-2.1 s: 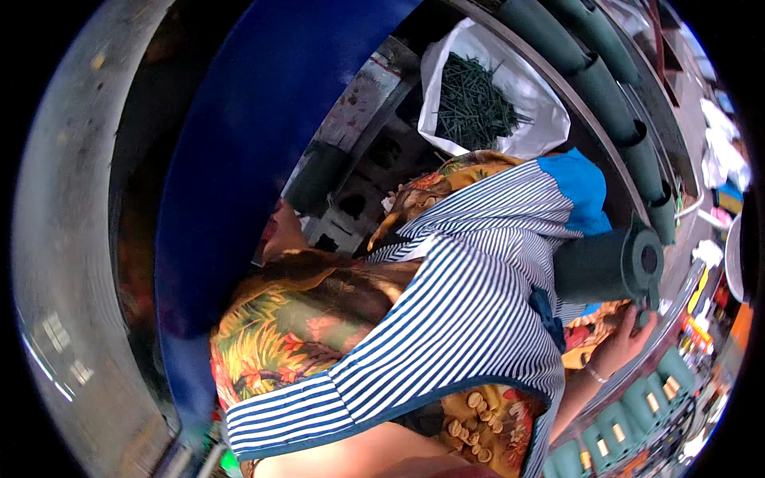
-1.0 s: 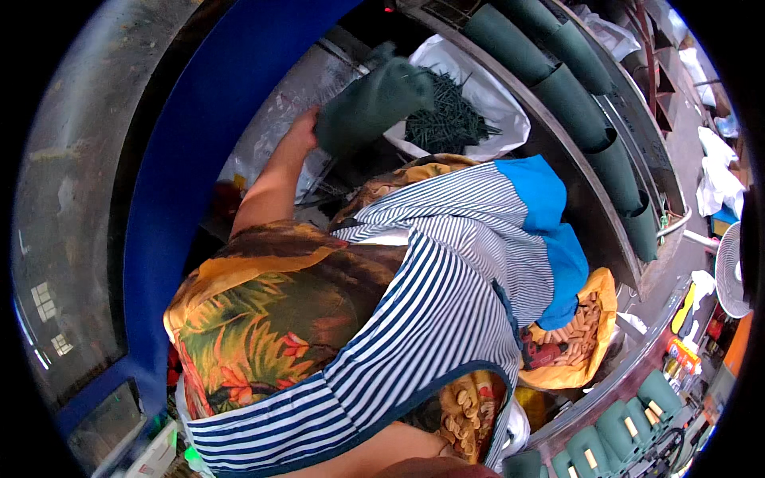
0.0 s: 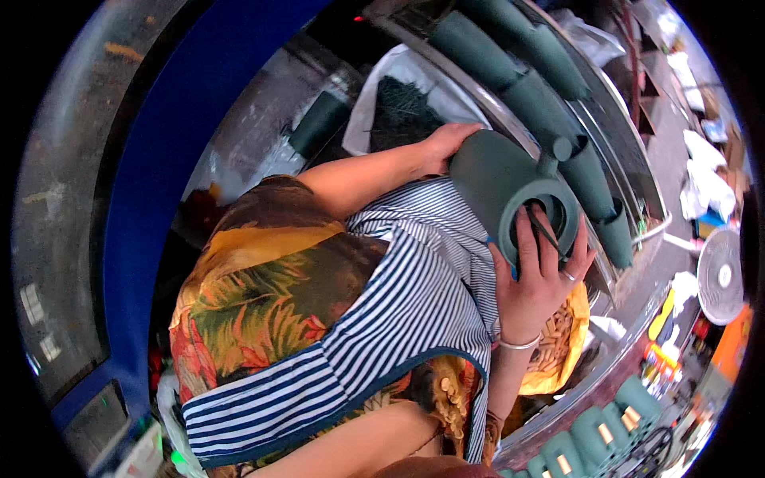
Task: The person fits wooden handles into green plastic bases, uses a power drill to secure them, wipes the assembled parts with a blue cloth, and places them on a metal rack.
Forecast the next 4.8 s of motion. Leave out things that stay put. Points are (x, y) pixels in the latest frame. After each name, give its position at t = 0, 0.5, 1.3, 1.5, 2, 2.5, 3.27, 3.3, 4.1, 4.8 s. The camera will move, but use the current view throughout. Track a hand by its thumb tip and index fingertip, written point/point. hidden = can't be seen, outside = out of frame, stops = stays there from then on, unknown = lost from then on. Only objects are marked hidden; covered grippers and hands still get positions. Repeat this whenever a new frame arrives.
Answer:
green plastic jug: (512, 194) (443, 115) (600, 115) (655, 142) (654, 161) (649, 192) stops
green plastic jug: (556, 62) (556, 62) (556, 62) (556, 62) (556, 62) (561, 63) (658, 205) (650, 215) (617, 217) (629, 341)
blue cloth: (533, 317) (533, 317) (533, 317) (533, 317) (533, 317) (533, 317) (533, 317) (533, 317) (518, 309) (607, 264)
left hand: (480, 126)/(492, 140) (432, 107)/(447, 115) (519, 77)/(513, 66) (596, 97)/(593, 89) (604, 124)/(605, 117) (571, 98)/(572, 98) (643, 179)/(657, 168) (632, 188)/(647, 180) (622, 215)/(627, 191) (593, 266)/(620, 274)
right hand: (506, 249)/(525, 210) (443, 173)/(441, 122) (587, 214)/(596, 213) (535, 279)/(549, 277) (509, 291)/(517, 286) (510, 286)/(518, 281) (507, 277)/(516, 273) (507, 277)/(516, 273) (529, 312)/(530, 318) (596, 266)/(619, 269)

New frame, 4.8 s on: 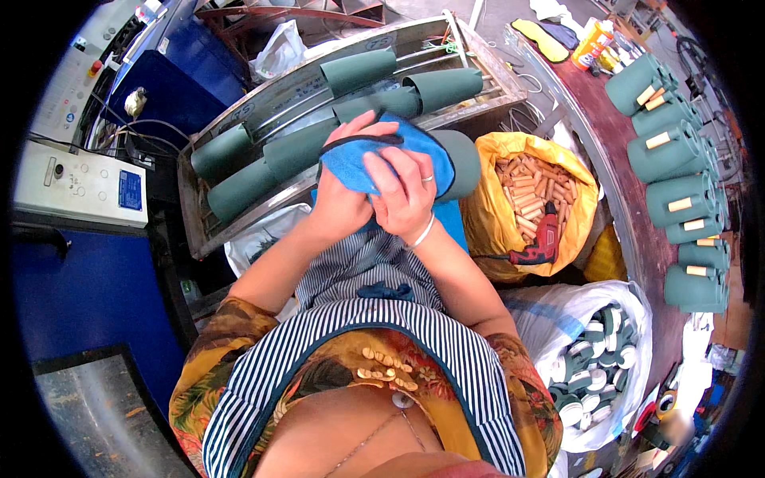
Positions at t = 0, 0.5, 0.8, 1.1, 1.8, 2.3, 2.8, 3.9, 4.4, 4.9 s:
green plastic jug: (424, 165) (354, 145) (391, 128) (375, 179) (411, 216) (411, 225) (402, 246) (362, 248) (360, 245) (362, 240)
blue cloth: (385, 157) (440, 102) (416, 188) (460, 140) (489, 190) stops
red power drill: (543, 238) (543, 238) (543, 238) (543, 238) (550, 243) (546, 243) (584, 267) (453, 263) (451, 261) (445, 264)
left hand: (382, 176)/(390, 146) (391, 196)/(381, 191) (324, 154)/(337, 152) (307, 180)/(326, 186) (350, 222)/(346, 207) (355, 231)/(356, 212) (358, 240)/(356, 226) (367, 246)/(359, 231) stops
right hand: (367, 183)/(370, 157) (427, 105)/(438, 82) (434, 157)/(398, 144) (453, 139)/(426, 114) (537, 209)/(537, 210) (557, 252)/(542, 253) (583, 299)/(573, 279) (476, 281)/(465, 285) (476, 280)/(464, 284) (468, 287)/(461, 288)

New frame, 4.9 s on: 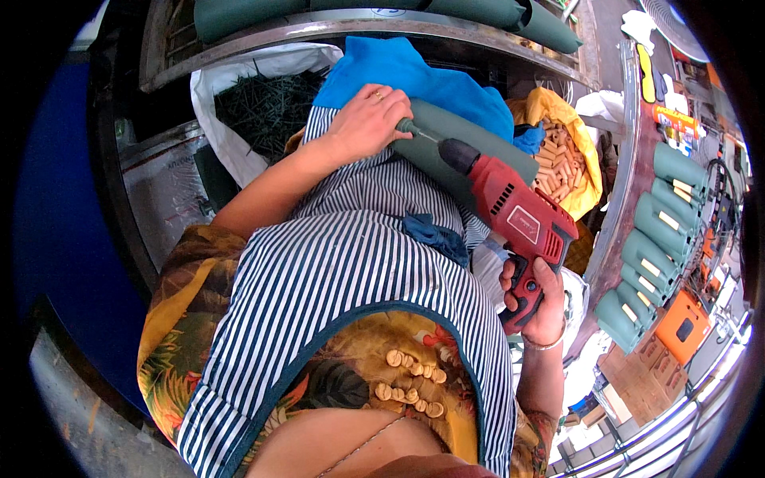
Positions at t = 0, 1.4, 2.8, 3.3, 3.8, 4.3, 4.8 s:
green plastic jug: (460, 148) (475, 154) (471, 120) (497, 140) (484, 144) (495, 144) (516, 160)
red power drill: (521, 217) (518, 224) (545, 211) stops
wooden handle: hidden hidden hidden (564, 200) (532, 181) (470, 160) (496, 133)
left hand: (403, 136)/(407, 114) (415, 142)/(421, 124) (421, 90)/(423, 65) (437, 78)/(442, 75) (424, 63)/(433, 89) (448, 95)/(457, 107) (468, 149)/(481, 89)
right hand: (542, 258)/(519, 246) (535, 272)/(517, 248) (512, 178)/(517, 175) (556, 199)/(569, 195) (527, 181)/(543, 167) (458, 168)/(478, 144) (565, 189)/(589, 187)

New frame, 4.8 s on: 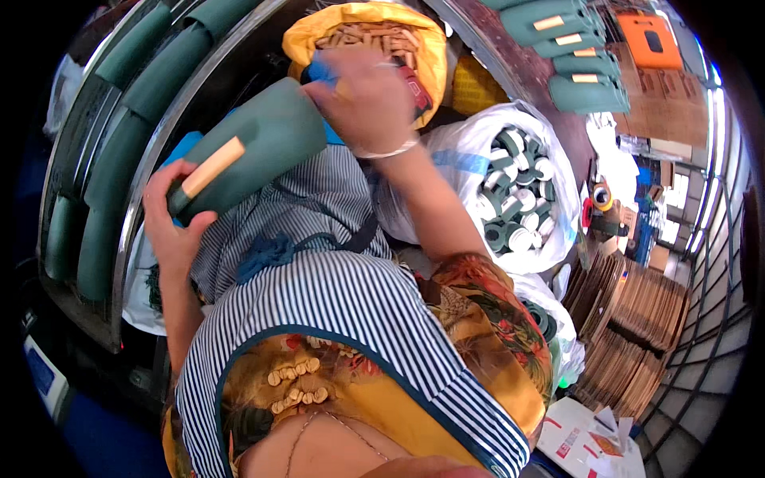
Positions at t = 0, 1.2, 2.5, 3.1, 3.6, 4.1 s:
green plastic jug: (251, 149) (248, 99) (186, 67) (260, 145) (247, 137) (194, 171)
wooden handle: (213, 166) (219, 153) (192, 150) (211, 154) (195, 145) (145, 184)
green plastic base ring: hidden hidden hidden (493, 300) (514, 283) (314, 132)
left hand: (201, 209)/(180, 162) (239, 127)/(253, 122) (237, 138)/(223, 135) (198, 178)/(192, 152) (181, 177)/(170, 157) (140, 230)/(122, 215)
right hand: (318, 100)/(335, 68) (320, 122)/(319, 49) (301, 83)/(284, 100) (488, 290)/(500, 297) (509, 284)/(523, 283) (319, 157)/(317, 130)

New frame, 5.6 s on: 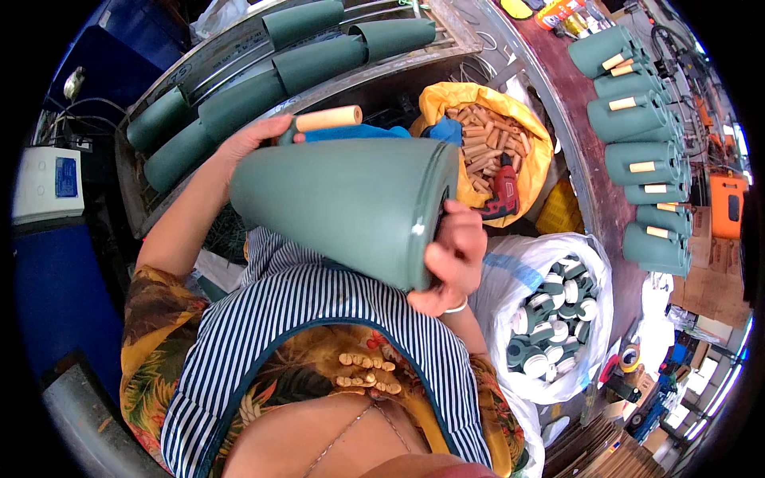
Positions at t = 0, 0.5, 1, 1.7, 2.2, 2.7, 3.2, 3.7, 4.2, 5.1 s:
green plastic jug: (341, 203) (325, 169) (335, 202) (643, 230) (641, 213) hidden hidden hidden (658, 237) (658, 237)
green plastic jug: hidden hidden hidden hidden (208, 295) (208, 295) (201, 290) (213, 325) (218, 216) (190, 214)
wooden handle: (327, 118) (291, 103) (352, 203) (626, 243) hidden hidden hidden hidden (663, 227) (663, 227)
green plastic base ring: (438, 215) (433, 157) (416, 186) hidden hidden hidden hidden hidden hidden hidden
left hand: (286, 117)/(299, 122) (261, 124)/(267, 111) (299, 217)/(311, 197) (321, 147)/(327, 123) (273, 191)/(267, 171) (237, 322)/(235, 321) (222, 279)/(213, 274) (209, 361)/(208, 360) (209, 236)/(218, 224) (190, 242)/(197, 222)
right hand: (407, 289)/(421, 236) (442, 189)/(430, 150) (423, 161)/(400, 156) (640, 243)/(631, 238) (640, 208)/(647, 203) (620, 148)/(633, 153) (611, 100)/(611, 85) (365, 107)/(342, 89) (248, 239)/(230, 209) (251, 198)/(215, 128)

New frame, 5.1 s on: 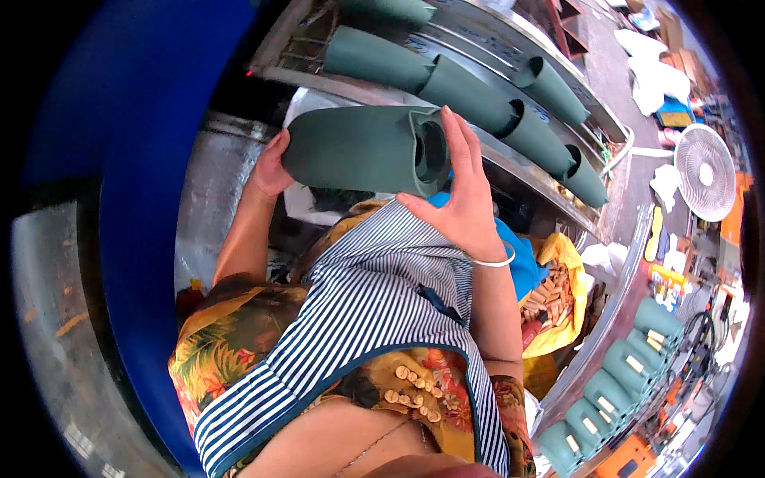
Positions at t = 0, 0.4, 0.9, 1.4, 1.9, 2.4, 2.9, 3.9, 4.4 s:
green plastic jug: (365, 149) (514, 39) (499, 39) (518, 60) stops
green plastic jug: (388, 11) (388, 11) (388, 11) outside outside (494, 127) (434, 108) (505, 296) (676, 323)
blue cloth: (540, 276) (540, 276) (540, 276) (540, 276) (540, 276) (540, 276) (532, 274) (566, 202) (576, 228)
left hand: (289, 130)/(312, 121) (466, 14)/(456, 10) (461, 25)/(441, 3) (401, 32)/(396, 28) outside (417, 75)/(423, 42) (424, 48)/(409, 13) (530, 265)/(538, 258) (541, 259)/(540, 228)
right hand: (409, 189)/(457, 111) (482, 249)/(504, 228) (506, 296)/(515, 292) (509, 295)/(518, 292) (513, 290)/(520, 287) (505, 299)/(514, 293) (513, 282)/(534, 271) (554, 266)/(571, 206) (541, 267)/(592, 243)

